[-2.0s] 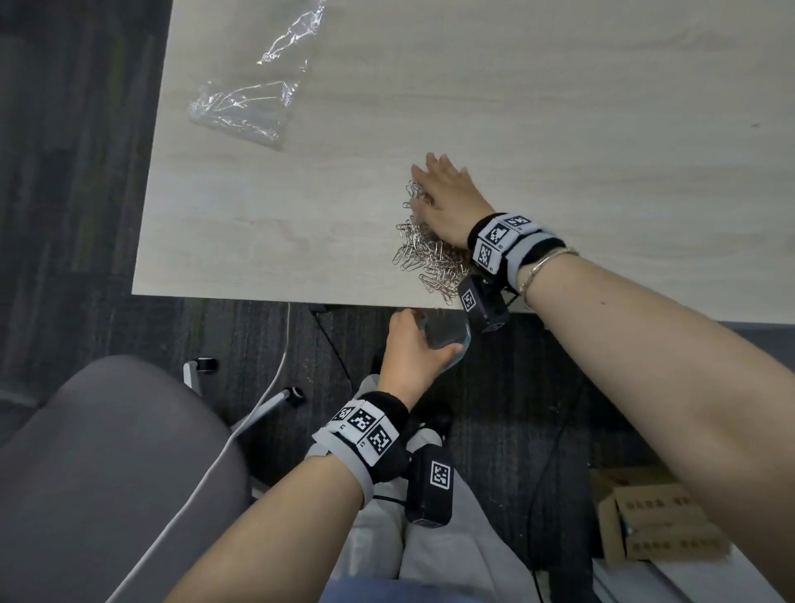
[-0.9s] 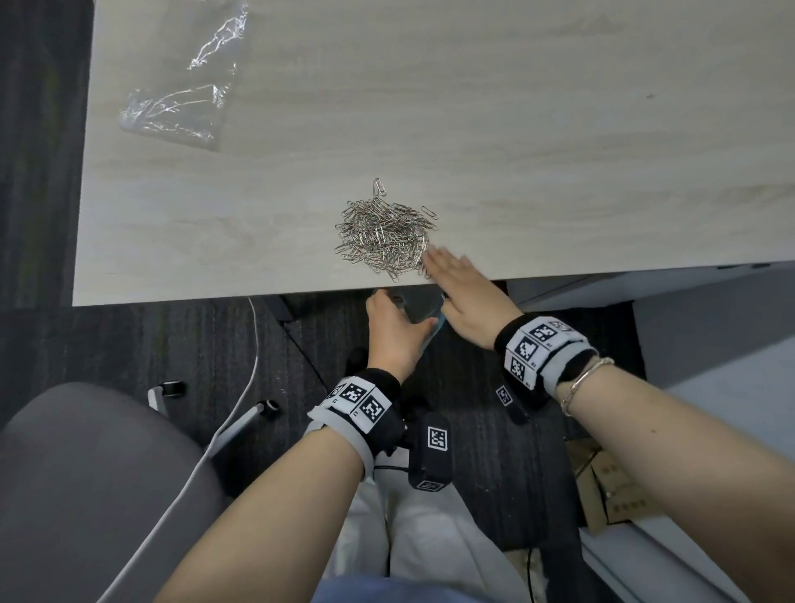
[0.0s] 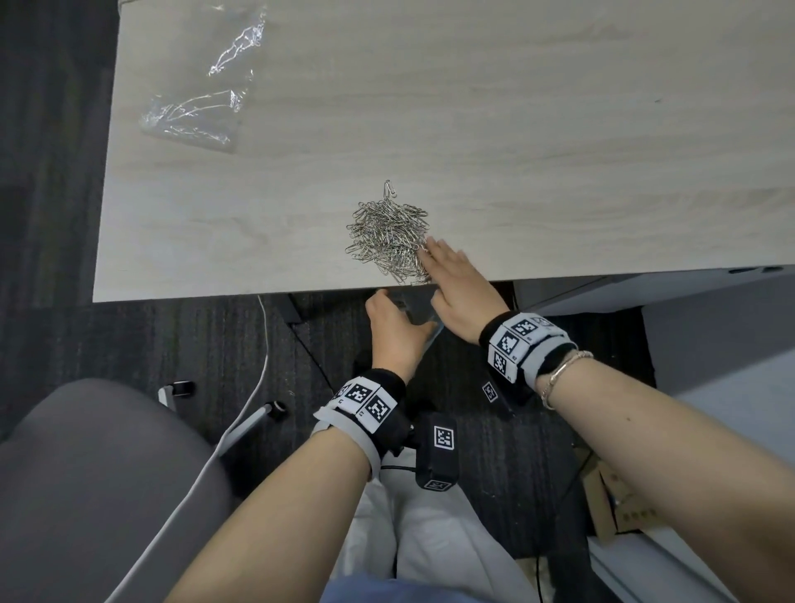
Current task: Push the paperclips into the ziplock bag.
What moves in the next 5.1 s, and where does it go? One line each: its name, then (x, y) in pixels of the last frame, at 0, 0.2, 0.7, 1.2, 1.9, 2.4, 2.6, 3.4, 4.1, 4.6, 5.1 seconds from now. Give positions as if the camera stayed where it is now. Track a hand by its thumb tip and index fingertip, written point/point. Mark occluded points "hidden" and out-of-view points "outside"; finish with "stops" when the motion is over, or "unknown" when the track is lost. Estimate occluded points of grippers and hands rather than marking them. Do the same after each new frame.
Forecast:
pile of metal paperclips: (389, 235) (388, 234) (385, 234) (382, 236) (381, 225) (378, 226) (377, 226) (376, 224) (378, 222) (365, 228) (359, 232)
ziplock bag with blue seal: (420, 313) (413, 312) (411, 317) (402, 319) (394, 317) (388, 319) (388, 319) (381, 314) (387, 313) (380, 310) (367, 317)
left hand: (437, 322)/(406, 297) (421, 317)/(411, 295) (420, 317)/(388, 294) (412, 318)/(398, 294) (408, 315)/(375, 293) (396, 318)/(376, 296) (404, 317)/(384, 296) (392, 319)/(363, 294) (392, 316)/(366, 292) (386, 313)/(359, 290) (376, 314)/(361, 299)
right hand: (439, 290)/(422, 244) (433, 315)/(408, 275) (425, 281)/(401, 238) (421, 322)/(392, 286) (397, 282)/(374, 241) (408, 322)/(377, 288) (410, 321)/(378, 294) (397, 297)/(372, 260) (426, 232)/(413, 192) (398, 272)/(388, 227) (382, 319)/(354, 284)

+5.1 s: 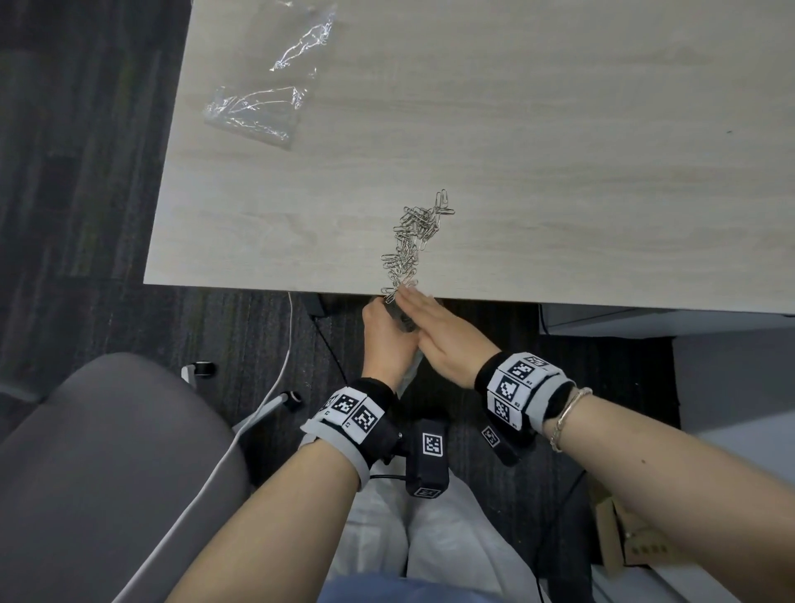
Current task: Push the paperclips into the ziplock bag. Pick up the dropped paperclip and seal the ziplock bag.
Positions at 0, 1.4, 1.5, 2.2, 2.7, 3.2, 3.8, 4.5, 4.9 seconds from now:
pile of metal paperclips: (411, 241) (385, 290) (385, 290) (381, 320) (430, 341) (477, 362) (552, 382) (599, 394) (567, 369)
ziplock bag with blue seal: (407, 326) (403, 326) (403, 324) (386, 323) (394, 327) (482, 351) (539, 382) (585, 390) (559, 363)
left hand: (416, 323)/(402, 306) (410, 324)/(371, 296) (405, 325)/(368, 296) (410, 322)/(380, 303) (403, 327)/(374, 299) (467, 345)/(470, 322) (514, 358)/(530, 361) (565, 369)/(582, 374) (542, 349)/(554, 353)
right hand: (424, 330)/(399, 292) (411, 280)/(397, 238) (409, 263)/(394, 221) (405, 311)/(371, 286) (426, 336)/(394, 303) (517, 388)/(493, 363) (560, 406)/(553, 398) (597, 414)/(593, 409) (563, 381)/(560, 376)

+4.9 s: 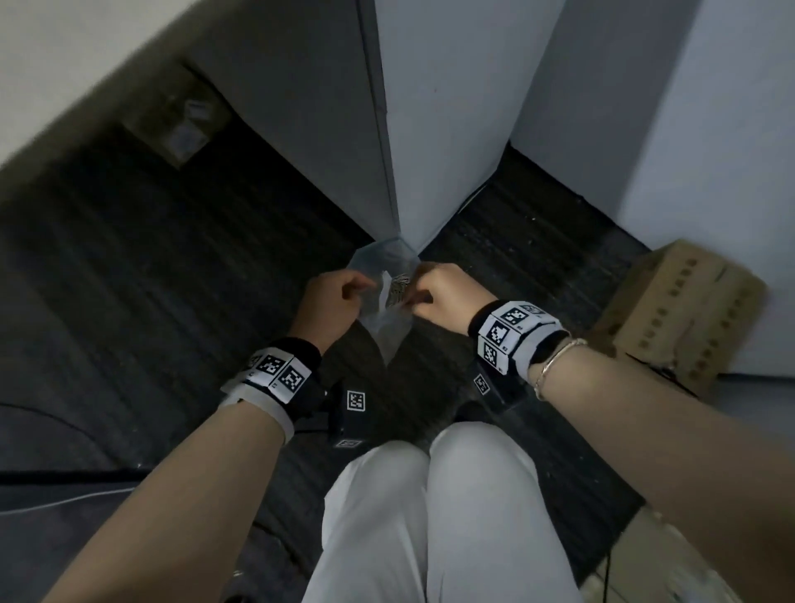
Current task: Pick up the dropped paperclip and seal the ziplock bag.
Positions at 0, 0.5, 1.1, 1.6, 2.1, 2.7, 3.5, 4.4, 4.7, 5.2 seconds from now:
pile of metal paperclips: (397, 291) hidden hidden hidden hidden hidden hidden (449, 293) stops
ziplock bag with blue seal: (386, 293) (350, 312) (321, 333) (298, 344) (297, 360) (311, 349) (411, 309) (459, 295) (465, 297) (458, 293)
single metal paperclip: hidden (279, 444) (279, 444) (279, 444) (271, 402) (259, 337) hidden hidden hidden hidden
left hand: (354, 297)/(372, 287) (319, 312)/(336, 310) (275, 330)/(266, 318) (274, 426)/(271, 432) (279, 443)/(275, 448) (262, 335)/(260, 327) (395, 313)/(397, 298) (444, 292)/(447, 271) (447, 293)/(452, 272) (442, 290)/(445, 270)
right hand: (409, 310)/(404, 307) (357, 319)/(357, 313) (332, 340)/(332, 334) (310, 358)/(309, 353) (312, 371)/(310, 368) (331, 365)/(324, 362) (428, 332)/(422, 329) (490, 334)/(487, 327) (500, 334)/(500, 331) (496, 317)/(498, 319)

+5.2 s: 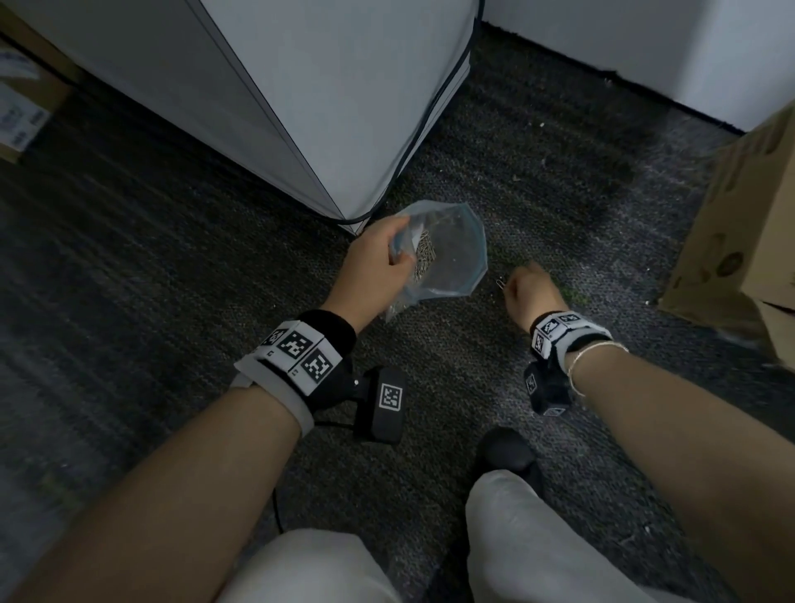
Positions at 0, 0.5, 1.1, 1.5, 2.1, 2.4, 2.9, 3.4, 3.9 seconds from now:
pile of metal paperclips: (425, 256) (426, 253) (449, 240) outside hidden hidden hidden hidden hidden
ziplock bag with blue seal: (439, 252) (442, 250) (467, 232) outside hidden hidden hidden hidden hidden
left hand: (409, 252)/(409, 215) (410, 248)/(407, 209) (421, 212)/(450, 168) outside unknown
right hand: (513, 285)/(516, 287) (499, 295)/(502, 283) (487, 208)/(482, 196) outside unknown

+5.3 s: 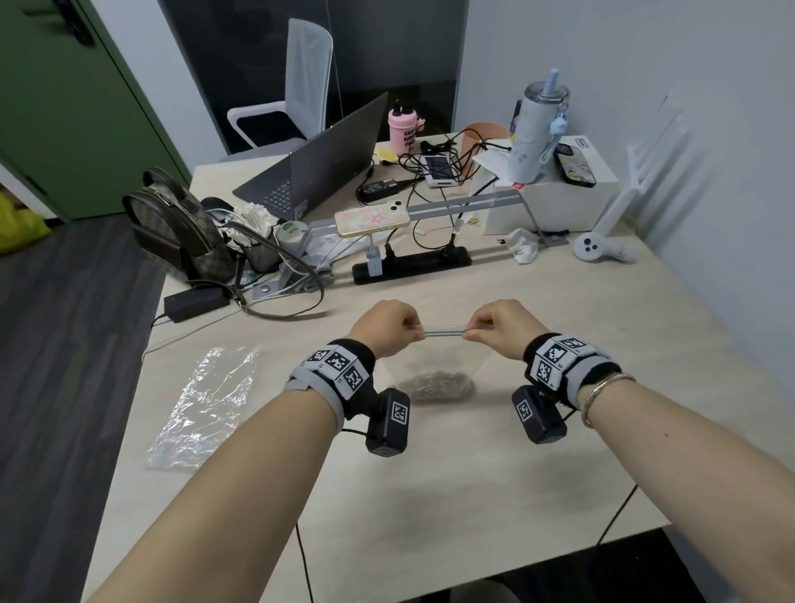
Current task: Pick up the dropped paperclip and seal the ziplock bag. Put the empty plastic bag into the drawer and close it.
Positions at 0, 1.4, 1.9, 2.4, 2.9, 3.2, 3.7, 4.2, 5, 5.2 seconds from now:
pile of metal paperclips: (436, 387) (449, 378) (444, 380) (448, 365) (429, 382) (430, 382) (422, 381) stops
empty clear plastic bag: (205, 408) (205, 408) (205, 408) (205, 408) (205, 408) (205, 408) (208, 405) (269, 412) (293, 304) (354, 288)
left hand: (422, 332)/(415, 334) (389, 362)/(405, 363) (422, 395)/(412, 368) (412, 362)/(409, 362) (400, 371)/(389, 385) (400, 372)/(369, 358) (261, 401)/(234, 386) (253, 421)/(246, 416) (280, 363)/(280, 346) (316, 335)/(325, 326)
right hand: (464, 337)/(468, 338) (492, 352)/(492, 351) (479, 396)/(474, 362) (481, 353)/(477, 352) (474, 362)/(473, 375) (475, 347)/(478, 347) (385, 363)/(382, 365) (342, 389)/(336, 390) (362, 374)/(357, 374) (396, 341)/(396, 338)

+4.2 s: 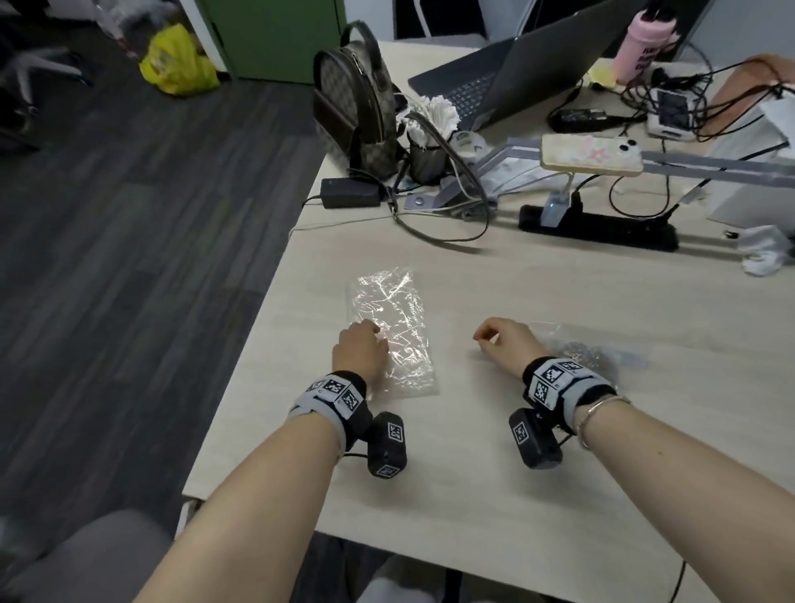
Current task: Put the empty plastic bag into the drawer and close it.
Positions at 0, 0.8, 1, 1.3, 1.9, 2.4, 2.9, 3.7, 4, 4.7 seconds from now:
empty clear plastic bag: (393, 332) (469, 231) (561, 237) (712, 266) outside outside outside outside outside outside
left hand: (382, 337)/(374, 328) (438, 292)/(444, 273) (496, 278)/(511, 271) (623, 291)/(633, 303) outside outside outside outside outside outside
right hand: (483, 342)/(475, 340) (521, 338)/(512, 335) (587, 320)/(580, 314) (683, 363)/(688, 362) outside outside outside outside outside outside

